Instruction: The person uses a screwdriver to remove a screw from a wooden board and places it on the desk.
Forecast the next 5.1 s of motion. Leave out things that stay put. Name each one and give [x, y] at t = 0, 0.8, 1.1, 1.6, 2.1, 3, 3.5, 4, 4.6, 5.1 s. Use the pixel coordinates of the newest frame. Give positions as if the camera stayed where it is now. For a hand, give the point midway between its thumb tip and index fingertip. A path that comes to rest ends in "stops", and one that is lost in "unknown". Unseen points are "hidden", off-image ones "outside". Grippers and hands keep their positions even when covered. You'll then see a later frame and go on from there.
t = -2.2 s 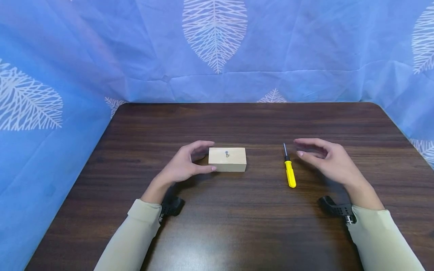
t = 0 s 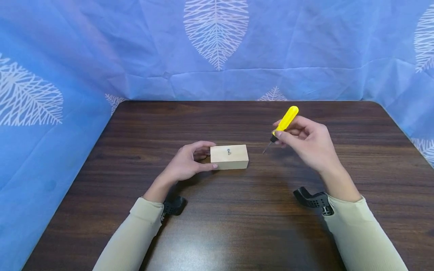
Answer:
yellow-handled screwdriver: [280, 129] [239, 125] [237, 128] [232, 129] [234, 127] [236, 128] [231, 129] [237, 126] [237, 129] [234, 129]
right hand: [279, 129] [241, 131] [239, 132] [232, 134] [234, 127] [236, 119] [232, 121] [239, 116] [239, 122] [231, 122]

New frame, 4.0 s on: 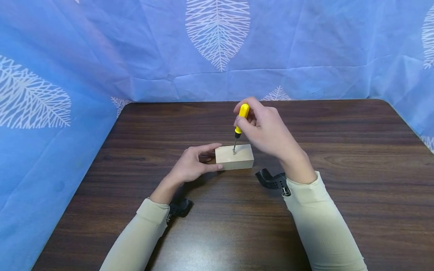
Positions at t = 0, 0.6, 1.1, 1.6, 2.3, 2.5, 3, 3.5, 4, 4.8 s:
yellow-handled screwdriver: [239, 126] [239, 129] [236, 129] [231, 130] [235, 127] [237, 127] [233, 129] stops
right hand: [241, 116] [241, 122] [233, 123] [231, 122] [234, 119] [235, 119] [229, 123] [235, 120] [224, 123] [231, 117]

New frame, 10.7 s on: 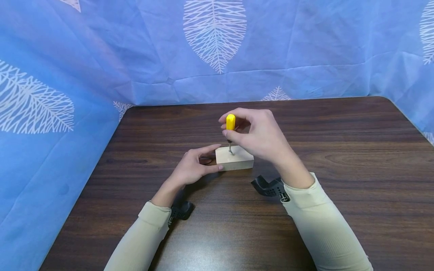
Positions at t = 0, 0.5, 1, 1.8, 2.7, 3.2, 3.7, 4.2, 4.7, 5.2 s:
right hand: [228, 129] [223, 132] [232, 125] [228, 129] [227, 130] [229, 127] [234, 121] [236, 126] [233, 127] [238, 124]

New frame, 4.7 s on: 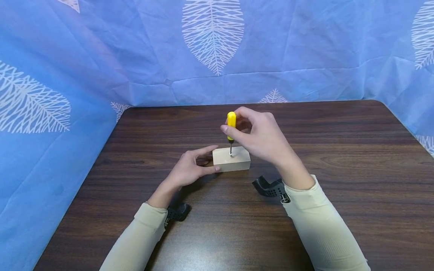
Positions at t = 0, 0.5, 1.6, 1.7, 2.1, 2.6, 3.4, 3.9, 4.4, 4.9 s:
yellow-handled screwdriver: [231, 132] [234, 133] [233, 134] [233, 134] [229, 134] [229, 134] [221, 135] [222, 134] stops
right hand: [230, 128] [235, 126] [232, 127] [233, 128] [229, 132] [232, 125] [219, 130] [218, 131] [226, 125] [217, 127]

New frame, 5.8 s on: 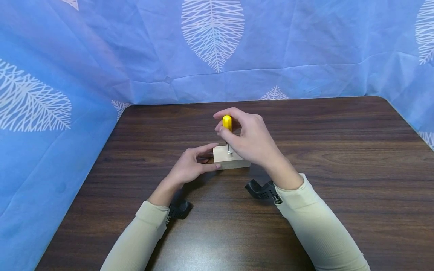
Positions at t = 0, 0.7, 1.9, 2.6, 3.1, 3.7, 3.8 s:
yellow-handled screwdriver: [228, 133] [250, 128] [326, 171] [324, 174] [323, 174] [320, 175] [320, 175]
right hand: [222, 123] [250, 116] [323, 156] [325, 155] [325, 155] [305, 127] [283, 130]

